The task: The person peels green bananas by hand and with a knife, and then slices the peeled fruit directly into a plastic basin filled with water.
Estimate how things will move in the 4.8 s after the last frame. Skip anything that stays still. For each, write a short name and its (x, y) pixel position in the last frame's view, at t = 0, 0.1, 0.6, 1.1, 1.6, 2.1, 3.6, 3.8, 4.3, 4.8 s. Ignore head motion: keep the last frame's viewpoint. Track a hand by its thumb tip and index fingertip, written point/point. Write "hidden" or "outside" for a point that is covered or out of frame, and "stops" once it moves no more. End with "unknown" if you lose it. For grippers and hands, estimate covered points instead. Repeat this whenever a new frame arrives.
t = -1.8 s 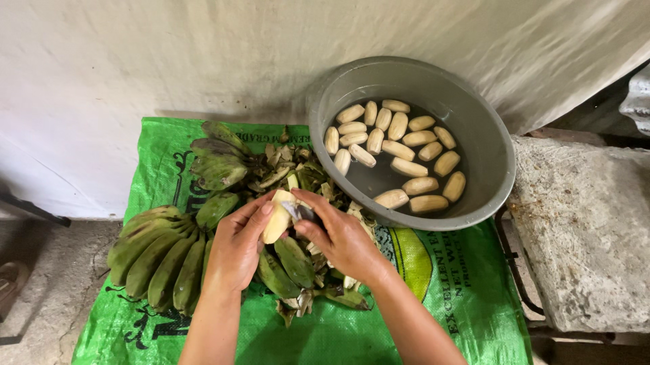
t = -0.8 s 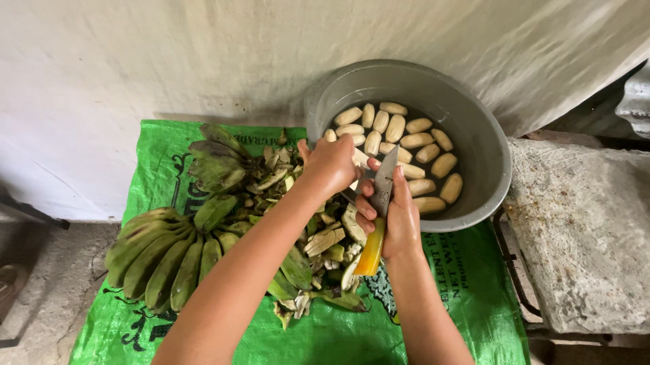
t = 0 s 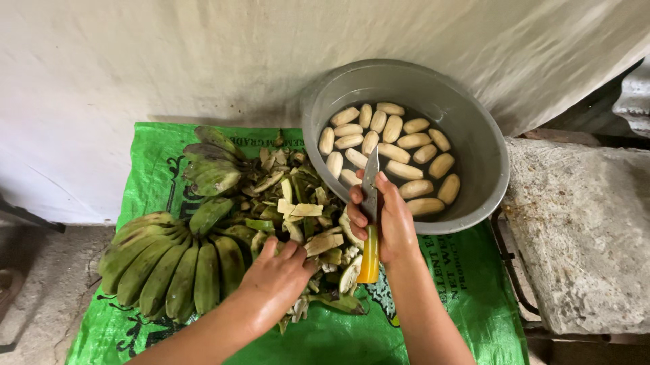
yellow-handled knife: (370, 215) (370, 215) (355, 224) (303, 210) (290, 204) (282, 199) (291, 177) (286, 190) (281, 204) (317, 206)
green banana: (287, 253) (288, 254) (272, 207) (276, 212) (269, 191) (267, 187) (270, 190) (264, 196) (250, 191) (257, 195)
left hand: (286, 287)/(303, 270) (284, 290)/(304, 267) (295, 235)/(277, 190) (294, 227)/(271, 192) (276, 209)/(262, 170) (275, 206)/(259, 169) (273, 215)/(243, 193) (237, 203)/(266, 210) (241, 183)/(250, 171) (268, 205)/(254, 173)
right hand: (382, 176)/(359, 176) (383, 176)/(360, 175) (352, 195)/(331, 185) (307, 220)/(307, 187) (280, 219)/(286, 157) (273, 213)/(281, 166) (296, 178)/(287, 173) (282, 202)/(283, 176) (280, 212)/(269, 199) (297, 174)/(297, 159)

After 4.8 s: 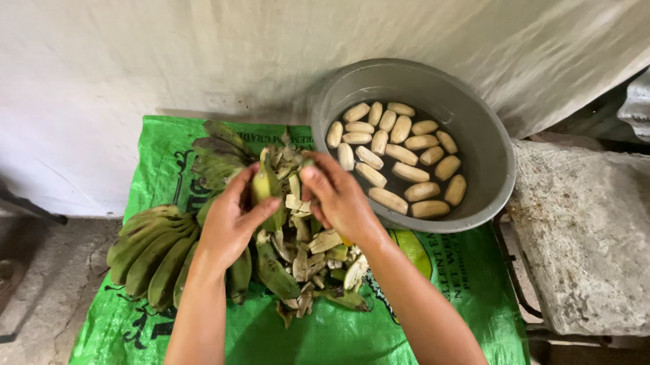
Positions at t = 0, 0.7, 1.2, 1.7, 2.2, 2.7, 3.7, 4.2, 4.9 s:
yellow-handled knife: (325, 204) (289, 194) (293, 194) (292, 197) (297, 192) (290, 222) (293, 219) (285, 213) (296, 198)
green banana: (267, 191) (273, 182) (277, 179) (277, 179) (280, 179) (278, 218) (274, 214) (269, 220) (270, 221)
left hand: (277, 202)/(263, 169) (283, 204)/(268, 165) (285, 204)/(269, 164) (288, 201)/(272, 167) (290, 200)/(272, 167) (274, 238)/(281, 198) (277, 241)/(284, 191) (268, 229)/(280, 216) (278, 220)/(291, 209)
right hand: (307, 171)/(306, 157) (288, 206)/(291, 176) (291, 206)/(294, 171) (290, 207)/(296, 171) (290, 201)/(301, 171) (289, 238)/(304, 204) (294, 234)/(296, 203) (296, 223)/(294, 195) (291, 198)/(291, 208)

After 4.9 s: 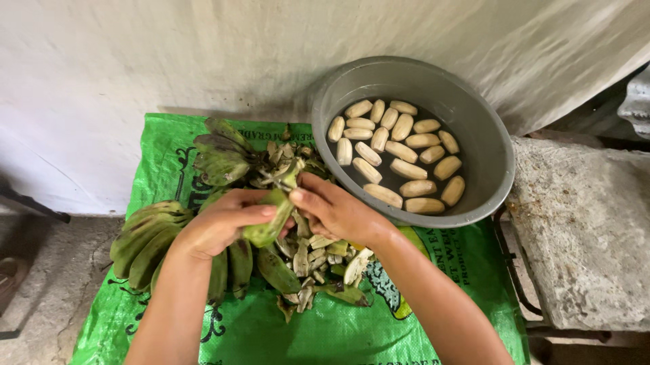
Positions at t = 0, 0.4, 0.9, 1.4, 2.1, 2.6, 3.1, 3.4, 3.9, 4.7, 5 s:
yellow-handled knife: (296, 193) (280, 190) (280, 179) (303, 183) (314, 218) (313, 218) (320, 212) (321, 221) (326, 227) (304, 220) (298, 220)
green banana: (270, 216) (277, 199) (285, 172) (257, 187) (277, 175) (283, 182) (298, 188) (284, 193) (274, 186) (278, 193) (274, 195)
left hand: (278, 214)/(290, 205) (279, 227)/(270, 196) (282, 184)/(270, 158) (255, 179)/(256, 174) (276, 176)/(279, 171) (280, 188)/(287, 176) (305, 205)/(289, 172) (289, 208)/(283, 178) (270, 194)/(274, 174) (284, 206)/(277, 177) (283, 214)/(272, 172)
right hand: (290, 192)/(291, 203) (286, 194)/(292, 190) (292, 192)/(298, 177) (301, 180)/(308, 179) (320, 193)/(300, 177) (317, 207)/(299, 187) (321, 192)/(309, 199) (319, 198)/(306, 204) (316, 199)/(314, 178) (304, 219)/(294, 188) (299, 225)/(289, 192)

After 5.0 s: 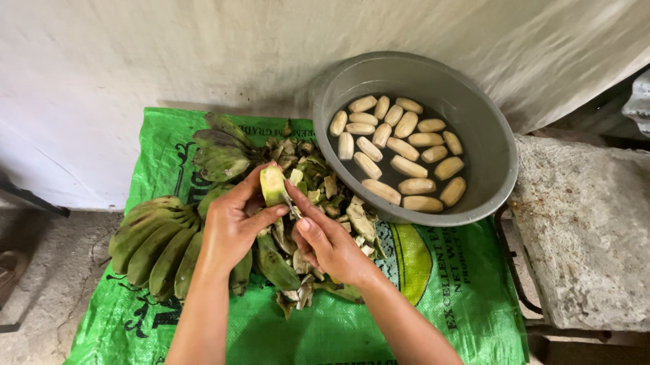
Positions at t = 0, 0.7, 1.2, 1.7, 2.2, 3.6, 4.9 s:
yellow-handled knife: (299, 216) (301, 208) (314, 214) (323, 218) (333, 227) (293, 186) (292, 184)
green banana: (274, 190) (283, 192) (282, 192) (275, 191) (273, 171) (267, 169) (271, 172)
left hand: (284, 209)/(272, 166) (295, 210)/(280, 169) (285, 204)/(280, 174) (274, 198)/(276, 174) (262, 175)/(270, 157) (272, 178)/(270, 167) (279, 183)/(273, 164)
right hand: (300, 221)/(289, 187) (305, 213)/(297, 183) (309, 198)/(299, 185) (315, 184)/(299, 197) (316, 185)/(322, 167) (294, 191)/(295, 158) (297, 193)/(296, 162)

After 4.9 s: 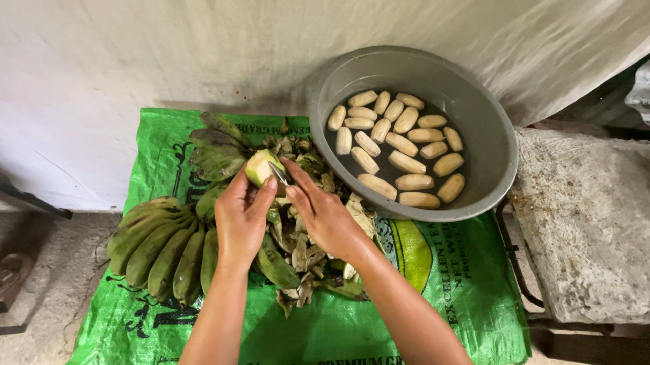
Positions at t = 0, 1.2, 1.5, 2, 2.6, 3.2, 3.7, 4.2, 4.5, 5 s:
yellow-handled knife: (285, 181) (317, 206) (315, 211) (291, 199) (312, 218) (323, 230) (316, 230) (317, 228) (316, 224) (321, 218)
green banana: (264, 170) (266, 191) (259, 178) (259, 175) (267, 184) (261, 186) (268, 182) stops
left hand: (273, 180)/(266, 162) (273, 204)/(265, 172) (255, 180)/(254, 166) (248, 175)/(256, 168) (264, 187)/(262, 172) (251, 185)/(252, 169) (258, 183)/(256, 163) (260, 185)/(261, 162) (265, 184)/(264, 161) (262, 180)/(262, 158)
right hand: (290, 190)/(289, 159) (303, 169)/(291, 185) (301, 177)/(287, 177) (290, 206)/(292, 176) (297, 199)/(297, 176) (308, 198)/(295, 194) (299, 203)/(293, 184) (303, 209)/(294, 209) (303, 196)/(306, 218) (303, 194)/(311, 220)

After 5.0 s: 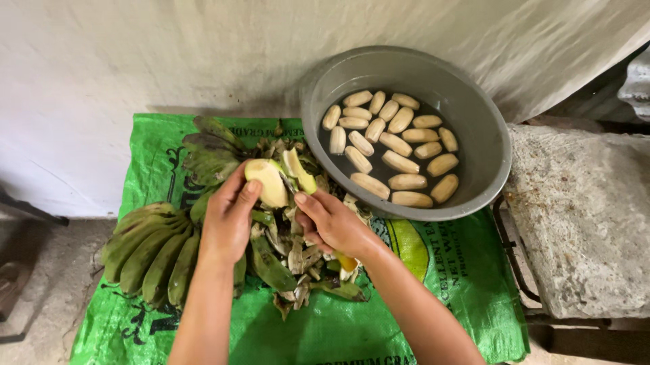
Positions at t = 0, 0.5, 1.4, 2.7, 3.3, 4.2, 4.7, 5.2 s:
yellow-handled knife: (316, 218) (284, 203) (317, 222) (318, 225) (321, 216) (289, 212) (303, 217) (317, 219)
left hand: (256, 181)/(256, 159) (261, 173)/(256, 166) (274, 180)/(268, 169) (279, 184)/(270, 173) (277, 184)/(273, 175) (253, 158)/(255, 166) (254, 161)/(256, 162) (269, 165)/(263, 153)
right hand: (297, 194)/(306, 220) (285, 205)/(292, 176) (292, 195)/(303, 214) (293, 200)/(295, 179) (297, 196)/(293, 203) (283, 208)/(290, 177) (290, 203)/(294, 182) (302, 203)/(311, 172)

